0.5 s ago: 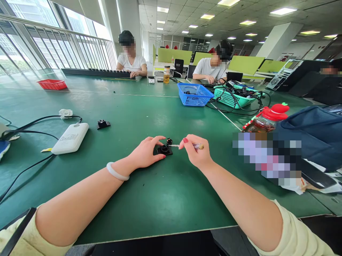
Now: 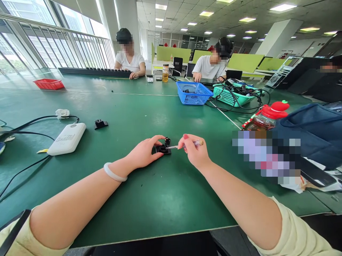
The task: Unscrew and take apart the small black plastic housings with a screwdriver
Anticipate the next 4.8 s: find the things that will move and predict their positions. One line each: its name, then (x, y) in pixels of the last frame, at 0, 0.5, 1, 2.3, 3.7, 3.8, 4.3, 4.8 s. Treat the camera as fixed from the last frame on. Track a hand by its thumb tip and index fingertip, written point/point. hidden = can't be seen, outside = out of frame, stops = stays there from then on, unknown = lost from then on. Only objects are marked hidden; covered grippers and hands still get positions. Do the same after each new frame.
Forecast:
small screwdriver: (185, 145) (192, 141) (182, 142) (190, 141) (188, 142) stops
small black plastic housing: (163, 149) (163, 149) (164, 148) (102, 124) (102, 134) stops
flat black plastic plate: (167, 152) (158, 139) hidden hidden (95, 144) stops
left hand: (163, 153)/(166, 140) (158, 143)/(161, 135) (161, 148)/(161, 140) (109, 128)/(107, 128) (96, 130)/(103, 124) (96, 131)/(104, 126) (98, 132)/(103, 128) (98, 131)/(102, 128)
right hand: (182, 135)/(179, 151) (195, 131)/(186, 146) (177, 134)/(176, 147) (188, 128)/(184, 147) (186, 130)/(182, 147) stops

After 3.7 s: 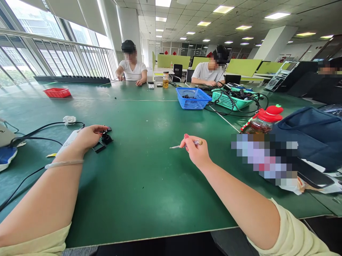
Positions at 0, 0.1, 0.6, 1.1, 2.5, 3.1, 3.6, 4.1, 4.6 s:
left hand: (101, 135)/(108, 129) (101, 136)/(109, 131) (103, 137)/(107, 133) (103, 136)/(106, 133) (108, 128)/(98, 136) (112, 130)/(96, 137) (112, 133)/(95, 139) (106, 143)/(97, 145) (107, 137)/(100, 131)

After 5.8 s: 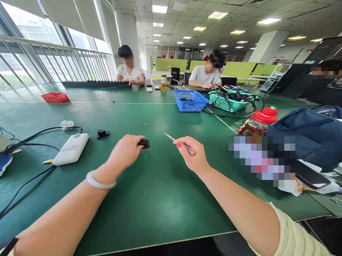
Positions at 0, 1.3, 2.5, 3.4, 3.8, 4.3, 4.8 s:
small screwdriver: (181, 144) (178, 162) (181, 155) (178, 153) (182, 153) (178, 154) (187, 142)
small black plastic housing: (143, 144) (164, 154) stops
flat black plastic plate: hidden hidden hidden hidden (167, 160) (168, 159) (155, 146)
left hand: (141, 145)/(143, 139) (164, 156)/(167, 150) (164, 156)/(167, 150) (164, 160)/(166, 145) (164, 160)/(167, 146) (165, 160)/(168, 147) (152, 148)/(157, 140)
right hand: (178, 143)/(175, 148) (170, 161)/(172, 167) (177, 148)/(175, 161) (173, 145)/(173, 158) (179, 143)/(179, 159) (172, 147)/(173, 160) (185, 136)/(181, 147)

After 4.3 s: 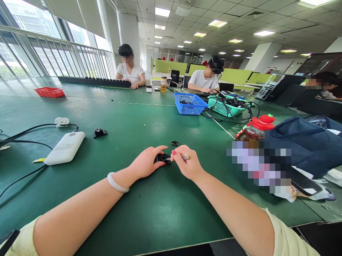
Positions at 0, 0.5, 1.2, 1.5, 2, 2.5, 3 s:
small screwdriver: (178, 158) (188, 146) (183, 150) stops
small black plastic housing: (164, 158) (163, 157) (163, 157) (161, 157) (134, 143) hidden hidden
small black round cap: (175, 144) (175, 144) (168, 151) hidden hidden hidden hidden
flat black plastic plate: (167, 162) (155, 148) hidden hidden hidden hidden hidden
left hand: (164, 163)/(168, 149) (152, 150)/(156, 142) (166, 162)/(168, 148) (165, 161)/(168, 156) (132, 144)/(136, 141) (101, 142)/(96, 137) (100, 138)/(98, 135)
right hand: (173, 150)/(173, 163) (186, 139)/(181, 150) (180, 140)/(179, 152) (181, 140)/(178, 155) stops

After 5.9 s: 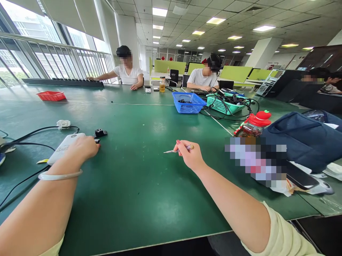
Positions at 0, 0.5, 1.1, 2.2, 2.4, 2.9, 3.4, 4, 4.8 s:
small screwdriver: (179, 149) (179, 150) (178, 150) (172, 161) (167, 169) (175, 156) (175, 159) (165, 169) (176, 159)
small black plastic housing: (97, 142) (97, 140) (98, 141) (159, 155) stops
left hand: (105, 140)/(98, 142) (97, 142)/(99, 135) (99, 139)/(98, 133) (162, 158)/(165, 152) (160, 158)/(165, 153) (163, 159)/(165, 152) (162, 158)/(165, 152) (160, 158)/(164, 150) (161, 159)/(161, 154)
right hand: (176, 140)/(175, 154) (176, 140)/(175, 154) (176, 140)/(175, 154) (163, 160)/(168, 165) (155, 174)/(163, 172) (167, 151)/(169, 157) (167, 154)/(171, 162) (156, 170)/(161, 171) (167, 153)/(173, 163)

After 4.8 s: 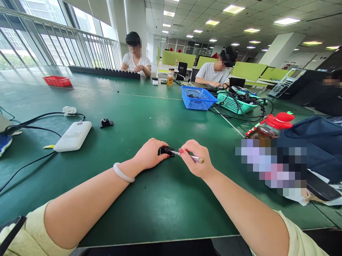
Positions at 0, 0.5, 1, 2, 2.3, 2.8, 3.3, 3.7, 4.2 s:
small screwdriver: (188, 156) (182, 164) (177, 174) (180, 169) (175, 174) (180, 170) (182, 170) (181, 170) (194, 152)
right hand: (180, 149)/(184, 160) (174, 160)/(178, 166) (167, 170)/(175, 174) (168, 170)/(175, 171) (160, 179)/(173, 175) (165, 174)/(177, 172) (167, 172)/(178, 171) (168, 172)/(179, 172) (186, 145)/(186, 156)

